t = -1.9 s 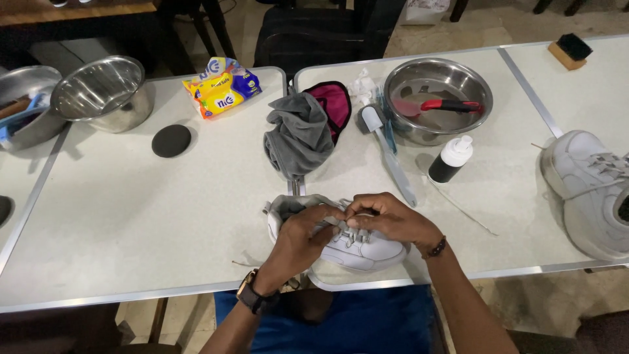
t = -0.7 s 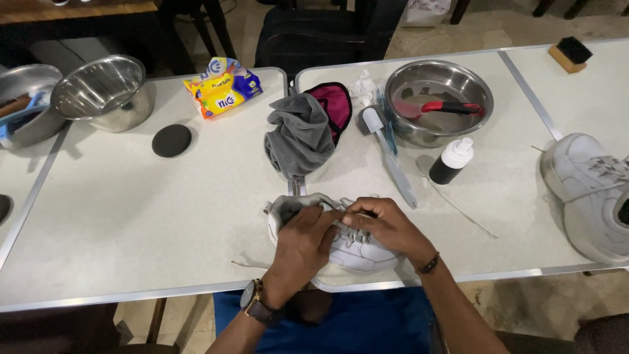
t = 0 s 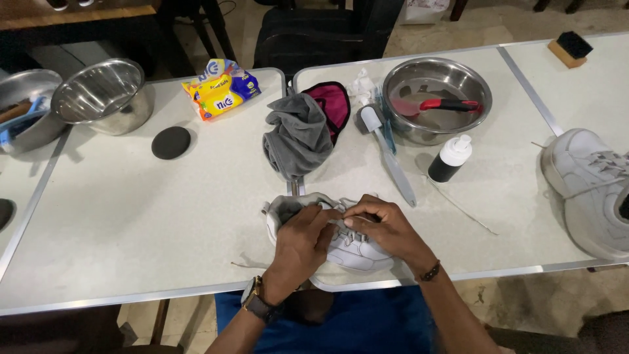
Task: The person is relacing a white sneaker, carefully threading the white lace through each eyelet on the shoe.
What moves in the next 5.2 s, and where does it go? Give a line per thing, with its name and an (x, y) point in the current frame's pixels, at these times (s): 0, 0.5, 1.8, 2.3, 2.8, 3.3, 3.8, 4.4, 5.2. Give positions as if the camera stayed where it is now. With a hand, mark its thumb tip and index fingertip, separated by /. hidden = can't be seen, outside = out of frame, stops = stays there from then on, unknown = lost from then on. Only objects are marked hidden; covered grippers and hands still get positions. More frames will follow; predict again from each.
white shoelace: (347, 228) (348, 228) (346, 227) (347, 226) (346, 226) (348, 227) (347, 226) (347, 224) (358, 217)
left hand: (333, 220)/(342, 214) (337, 221)/(343, 213) (339, 227)/(348, 188) (341, 230)/(346, 197) (344, 226)/(346, 208) (339, 229)/(344, 227) (336, 231)/(346, 226) (330, 234)/(344, 226) (319, 230)/(327, 225)
right hand: (345, 221)/(340, 217) (345, 220)/(343, 217) (347, 226)/(345, 222) (343, 233)/(344, 220) (344, 233)/(342, 222) (350, 231)/(345, 223) (347, 229)/(343, 225) (345, 232)/(342, 223) (406, 203)/(404, 190)

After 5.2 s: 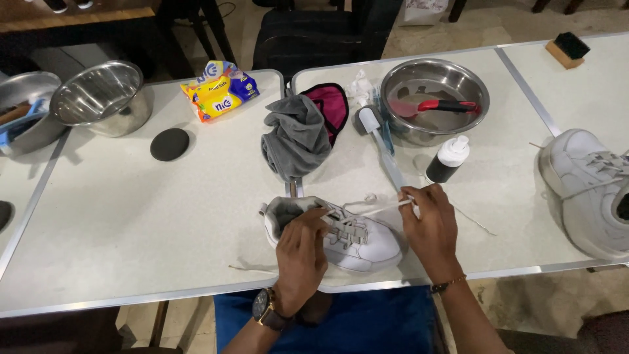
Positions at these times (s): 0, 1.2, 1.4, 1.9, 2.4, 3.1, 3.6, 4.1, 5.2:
white shoelace: (356, 217) (294, 233) (286, 232) (263, 233) (247, 236) (318, 248) (322, 255) (378, 280) (399, 276)
left hand: (317, 230)/(325, 226) (110, 230)/(115, 230) (89, 226)/(94, 232) (44, 230)/(45, 243) (16, 239)/(20, 247) (289, 297)/(291, 294) (338, 308)/(342, 302) (314, 234)/(313, 224) (337, 248)/(319, 237)
right hand: (404, 203)/(402, 191) (354, 211)/(352, 209) (350, 214)/(349, 210) (349, 217)/(345, 211) (345, 212)/(343, 208) (370, 227)/(347, 222) (353, 308)/(353, 328) (495, 262)/(473, 275) (536, 266)/(525, 275)

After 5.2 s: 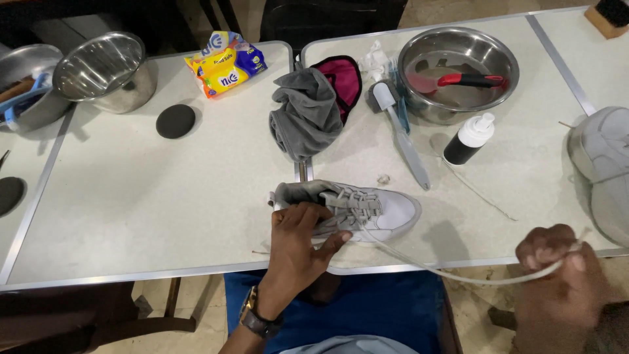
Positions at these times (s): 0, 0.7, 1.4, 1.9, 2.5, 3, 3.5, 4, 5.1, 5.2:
white shoelace: (413, 263) (384, 259) (403, 245) (387, 249) (353, 223) (355, 222) (366, 221) (353, 220) stops
left hand: (347, 233)/(329, 221) (337, 221)/(333, 212) (331, 225)/(345, 219) (345, 223)/(341, 213) (343, 222)/(344, 215) (346, 220)/(343, 213) (361, 226)/(340, 209) (344, 226)/(334, 214) (343, 218)/(341, 215) (343, 219)/(341, 215)
right hand: (567, 257)/(554, 266) (460, 235)/(448, 225) (516, 236)/(507, 262) (471, 237)/(471, 223) (355, 236)/(353, 223) (358, 234)/(357, 223) (383, 233)/(382, 223) (349, 235)/(343, 228) (358, 236)/(357, 226) (360, 236)/(359, 224)

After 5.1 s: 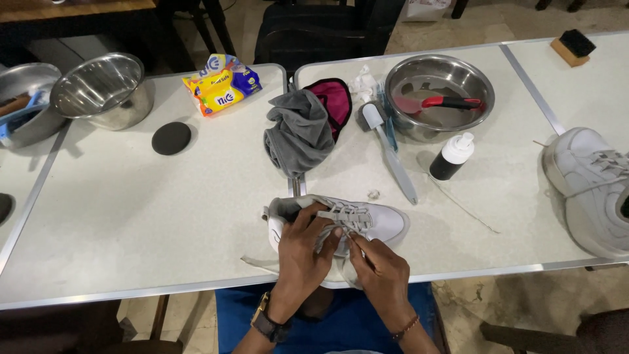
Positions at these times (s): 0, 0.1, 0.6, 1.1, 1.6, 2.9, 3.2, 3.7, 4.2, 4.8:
white sneaker with gray lining: (338, 226) (339, 226) (339, 227) (339, 227) (339, 228) (339, 212) stops
white shoelace: (347, 230) (348, 230) (347, 231) (347, 230) (347, 230) (351, 213) stops
left hand: (337, 229)/(335, 226) (337, 230)/(334, 227) (336, 229)/(338, 227) (336, 229)/(335, 228) (336, 230)/(336, 227) (339, 211)/(339, 210) stops
right hand: (351, 247)/(350, 237) (353, 246)/(352, 235) (353, 244)/(351, 233) (349, 244)/(347, 233) (352, 240)/(350, 232) (356, 218)/(352, 214) stops

